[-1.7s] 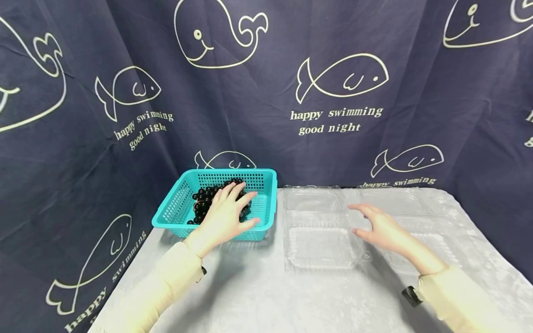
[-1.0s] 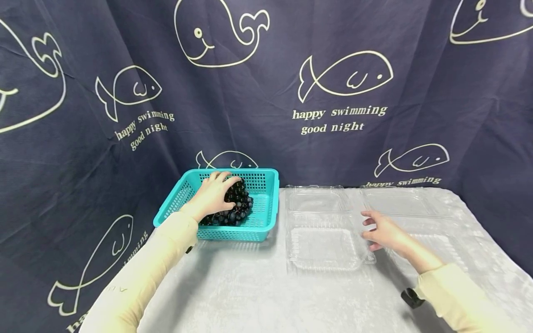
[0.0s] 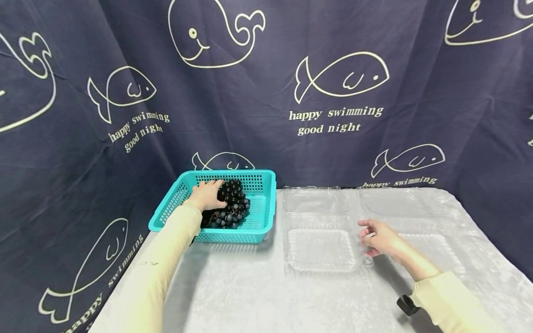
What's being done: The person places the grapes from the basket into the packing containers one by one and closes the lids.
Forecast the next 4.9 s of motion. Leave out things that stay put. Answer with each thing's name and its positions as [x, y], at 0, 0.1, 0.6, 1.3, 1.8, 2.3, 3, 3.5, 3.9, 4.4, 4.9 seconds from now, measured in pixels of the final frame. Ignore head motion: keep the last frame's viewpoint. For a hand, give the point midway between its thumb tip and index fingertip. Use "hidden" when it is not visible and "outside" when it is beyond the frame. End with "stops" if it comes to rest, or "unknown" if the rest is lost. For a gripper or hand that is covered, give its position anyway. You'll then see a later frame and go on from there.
left hand: [229, 192] [229, 193] [235, 194] [237, 197] [234, 199] [234, 199] [232, 194] [226, 188] [225, 185] [223, 181] [225, 177]

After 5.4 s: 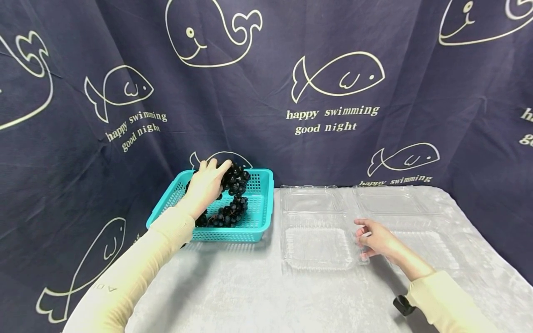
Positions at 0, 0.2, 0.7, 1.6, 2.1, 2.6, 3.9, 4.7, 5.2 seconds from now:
bunch of glossy black grapes: [220, 181] [224, 180] [242, 179] [276, 182] [297, 189] [309, 198] [320, 219] [321, 231] [320, 237]
left hand: [230, 173] [234, 172] [250, 171] [281, 177] [302, 184] [315, 194] [334, 216] [334, 229] [331, 235]

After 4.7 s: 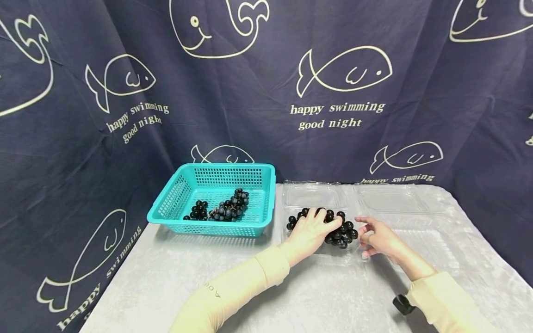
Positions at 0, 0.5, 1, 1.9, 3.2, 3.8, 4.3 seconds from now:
left hand: [336, 226] [333, 232] [331, 240] [321, 243] [288, 243] stops

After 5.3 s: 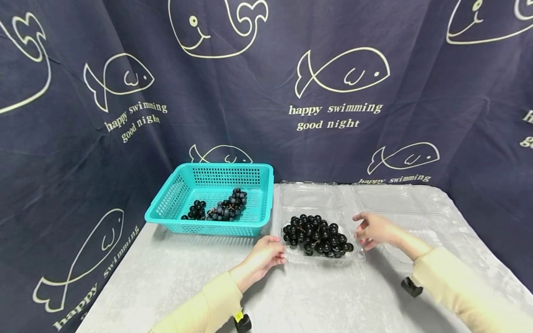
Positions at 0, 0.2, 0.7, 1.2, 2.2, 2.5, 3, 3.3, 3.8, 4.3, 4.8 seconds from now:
right hand: [362, 230] [361, 225] [356, 206] [350, 197] [348, 195] [348, 194] [346, 199] stops

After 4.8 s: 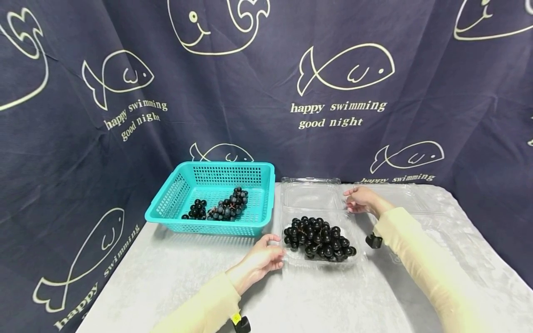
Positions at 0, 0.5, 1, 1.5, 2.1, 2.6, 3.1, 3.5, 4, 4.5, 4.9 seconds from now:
right hand: [351, 199] [351, 197] [353, 195] [352, 191] [353, 182] [354, 174] [356, 161] [356, 158] [356, 160] [356, 163] [359, 165]

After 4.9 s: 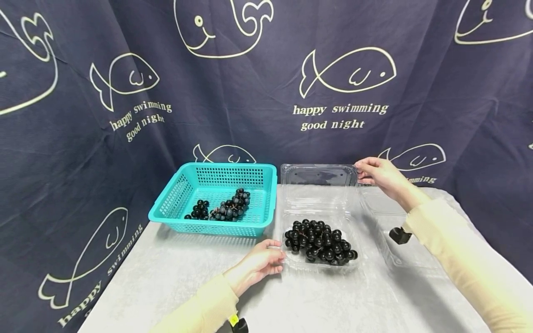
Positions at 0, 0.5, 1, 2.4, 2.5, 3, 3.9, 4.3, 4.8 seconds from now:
clear plastic clamshell container: [320, 221] [321, 222] [320, 224] [321, 228] [321, 229] [322, 231] [322, 235] stops
right hand: [361, 167] [363, 170] [364, 173] [370, 188] [371, 190] [373, 198] [375, 212] [376, 223] [377, 232]

